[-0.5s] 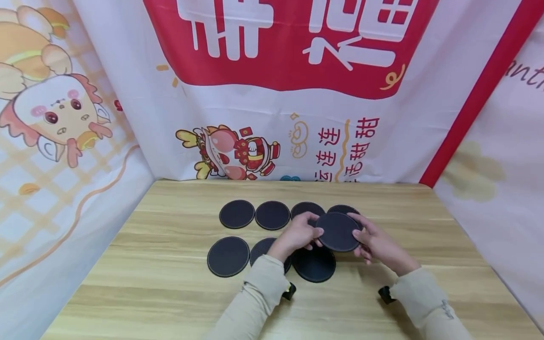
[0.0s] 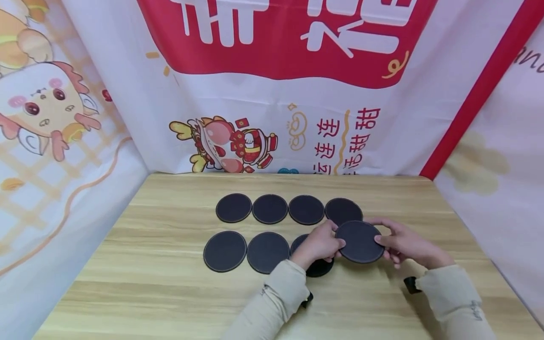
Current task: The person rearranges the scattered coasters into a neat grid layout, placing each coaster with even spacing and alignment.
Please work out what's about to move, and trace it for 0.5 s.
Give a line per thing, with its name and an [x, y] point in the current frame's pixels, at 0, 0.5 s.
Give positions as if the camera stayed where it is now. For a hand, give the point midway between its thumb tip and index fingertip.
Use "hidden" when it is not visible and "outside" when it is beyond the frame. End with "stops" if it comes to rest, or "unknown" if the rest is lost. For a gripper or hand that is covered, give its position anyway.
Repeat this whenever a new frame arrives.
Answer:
round black coaster: [360, 242] [364, 252]

